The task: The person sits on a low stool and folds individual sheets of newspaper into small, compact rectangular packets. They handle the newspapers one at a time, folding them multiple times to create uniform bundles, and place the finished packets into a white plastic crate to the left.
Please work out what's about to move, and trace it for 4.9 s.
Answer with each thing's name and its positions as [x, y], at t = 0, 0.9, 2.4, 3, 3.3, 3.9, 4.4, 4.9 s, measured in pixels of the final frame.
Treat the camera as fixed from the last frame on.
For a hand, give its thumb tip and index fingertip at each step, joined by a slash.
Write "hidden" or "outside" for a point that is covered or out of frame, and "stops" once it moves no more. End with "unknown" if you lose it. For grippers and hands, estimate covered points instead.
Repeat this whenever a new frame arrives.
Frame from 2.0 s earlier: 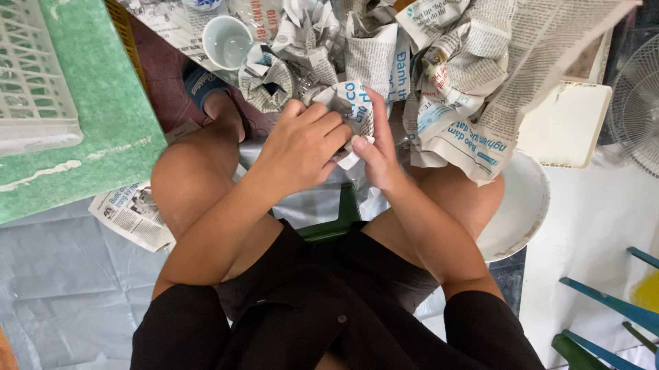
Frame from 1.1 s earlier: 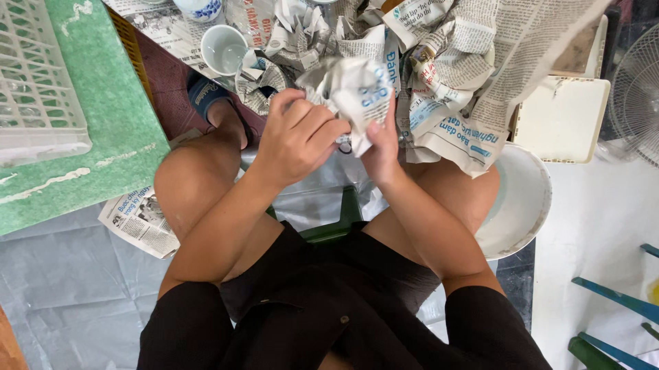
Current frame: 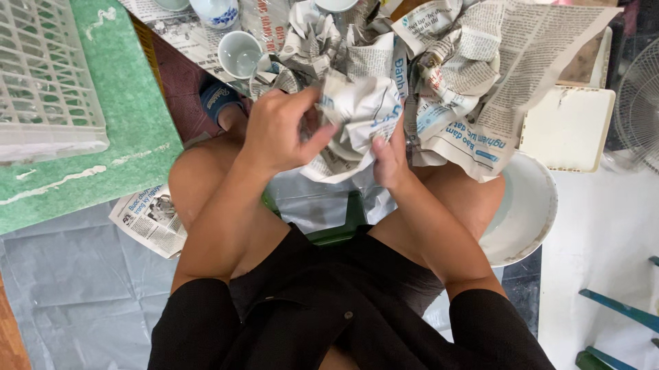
newspaper sheet with blue headline: [355, 125] [337, 105] [336, 121] [331, 143] [343, 146] [318, 144] [333, 74] [317, 71]
left hand: [331, 130]/[318, 110] outside [322, 91]/[322, 77] [306, 101]/[303, 94] [309, 108]/[308, 102] [259, 71]/[254, 57] [303, 107]/[302, 91] [281, 108]/[281, 107]
right hand: [378, 141]/[381, 93] [385, 121]/[372, 91] [389, 113]/[375, 76] [383, 103]/[396, 90] [415, 86]/[419, 79] [363, 121]/[363, 111] [365, 121]/[375, 91] [383, 114]/[385, 123]

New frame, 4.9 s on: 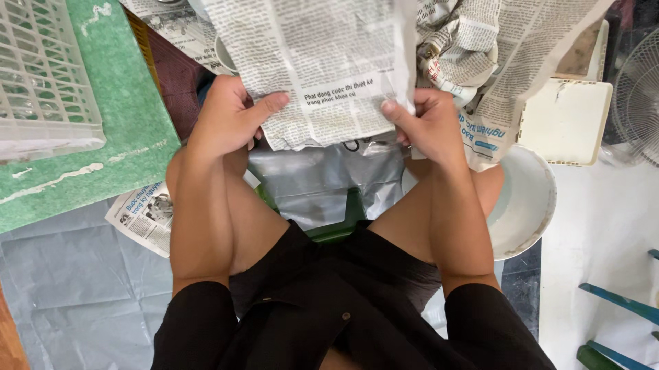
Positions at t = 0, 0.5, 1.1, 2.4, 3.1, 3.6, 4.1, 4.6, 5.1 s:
newspaper sheet with blue headline: [321, 62] [344, 77] [381, 78] [329, 93] [350, 130] [344, 127] [355, 159] [359, 149] [367, 132]
left hand: [285, 99]/[285, 99] [303, 130]/[306, 118] [295, 122]/[290, 126] [278, 71]/[280, 67] [298, 106]/[296, 92] [256, 109]/[282, 116] [358, 155]/[356, 134] [346, 138]/[333, 129] [306, 116]/[294, 106]
right hand: [388, 106]/[391, 115] [403, 93]/[408, 65] [440, 66]/[437, 65] [410, 82]/[407, 77] [399, 100]/[401, 85] [412, 85]/[403, 68] [367, 148]/[366, 139] [411, 99]/[408, 94] [443, 79]/[438, 78]

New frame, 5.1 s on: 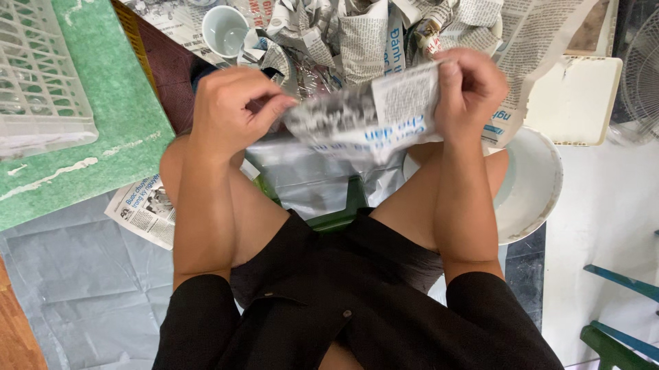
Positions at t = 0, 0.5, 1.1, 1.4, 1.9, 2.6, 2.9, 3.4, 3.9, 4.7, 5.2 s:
newspaper sheet with blue headline: [366, 118] [355, 147] [362, 136] [356, 90] [345, 83] [342, 97] [341, 101] [347, 165] [371, 111] [369, 112] [363, 110]
left hand: [299, 103]/[287, 92] [347, 124]/[337, 119] [333, 125]/[334, 96] [330, 100]/[328, 88] [316, 83]/[318, 75] [315, 77]/[317, 79] [320, 88]/[313, 98] [344, 132]/[336, 130] [294, 100]/[292, 101] [314, 106]/[305, 103] [342, 118]/[339, 110]
right hand: [445, 59]/[440, 58] [409, 76]/[405, 71] [416, 75]/[413, 71] [425, 104]/[464, 29] [394, 81]/[393, 71] [399, 67]/[398, 77] [381, 80]/[408, 44] [368, 110]/[365, 108] [437, 56]/[427, 54] [435, 57]/[425, 53] [402, 94]/[426, 44]

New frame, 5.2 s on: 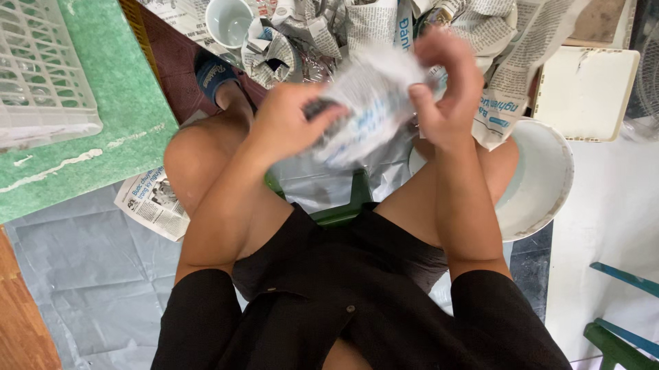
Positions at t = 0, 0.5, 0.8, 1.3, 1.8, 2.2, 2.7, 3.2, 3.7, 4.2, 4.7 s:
newspaper sheet with blue headline: [366, 105] [350, 76] [349, 73] [349, 112] [344, 104] [333, 127] [337, 139] [342, 131] [365, 109] [353, 139] [344, 107]
left hand: [345, 113]/[342, 104] [318, 83]/[321, 70] [314, 83]/[317, 71] [312, 92]/[320, 92] [287, 96]/[314, 91] [306, 116]/[330, 90] [345, 108]/[339, 101] [342, 102]/[333, 96] [330, 104]/[314, 100] [333, 117]/[317, 106] [322, 97]/[309, 97]
right hand: [406, 88]/[431, 36] [376, 87]/[372, 82] [372, 85]/[368, 75] [368, 92]/[379, 62] [377, 77]/[374, 69] [367, 95]/[371, 85] [356, 102]/[357, 93] [378, 87]/[376, 65] [403, 67]/[401, 65] [371, 105]/[369, 98] [387, 78]/[386, 71]

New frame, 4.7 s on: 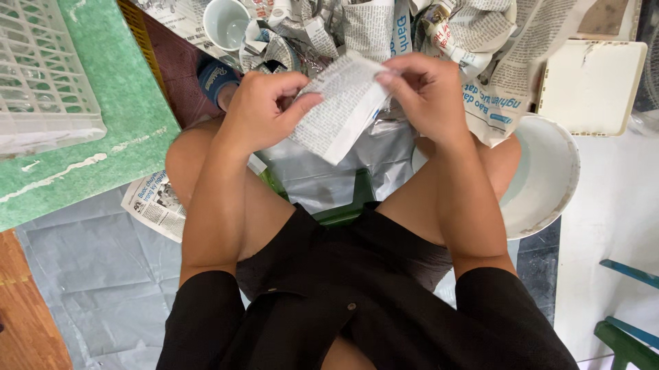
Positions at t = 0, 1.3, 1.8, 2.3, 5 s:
newspaper sheet with blue headline: [340, 106] [356, 102] [345, 106] [338, 105] hidden
left hand: [317, 96]/[305, 96] [308, 94]/[321, 101] [335, 97]/[335, 86] [317, 91]/[320, 84] unknown
right hand: [383, 76]/[382, 69] [386, 81]/[366, 54] [353, 105]/[350, 86] [360, 92]/[359, 87] [197, 308]/[172, 297]

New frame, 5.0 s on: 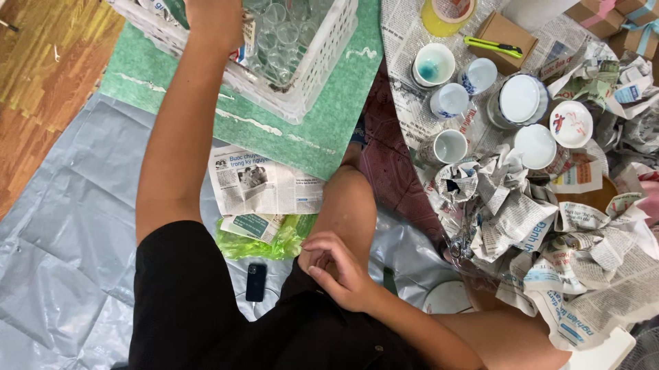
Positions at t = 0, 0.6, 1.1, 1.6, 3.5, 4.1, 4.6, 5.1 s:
newspaper sheet with red masthead: [245, 39] [323, 69] [397, 96] [508, 224] [529, 218] [492, 212] [482, 215] [512, 218]
right hand: [313, 268]/[308, 246] [316, 262]/[311, 241] [377, 238]/[396, 205] [517, 237]/[517, 227] [567, 263]/[564, 247] [529, 246]/[521, 231] [527, 243]/[507, 235] [551, 261]/[561, 224]

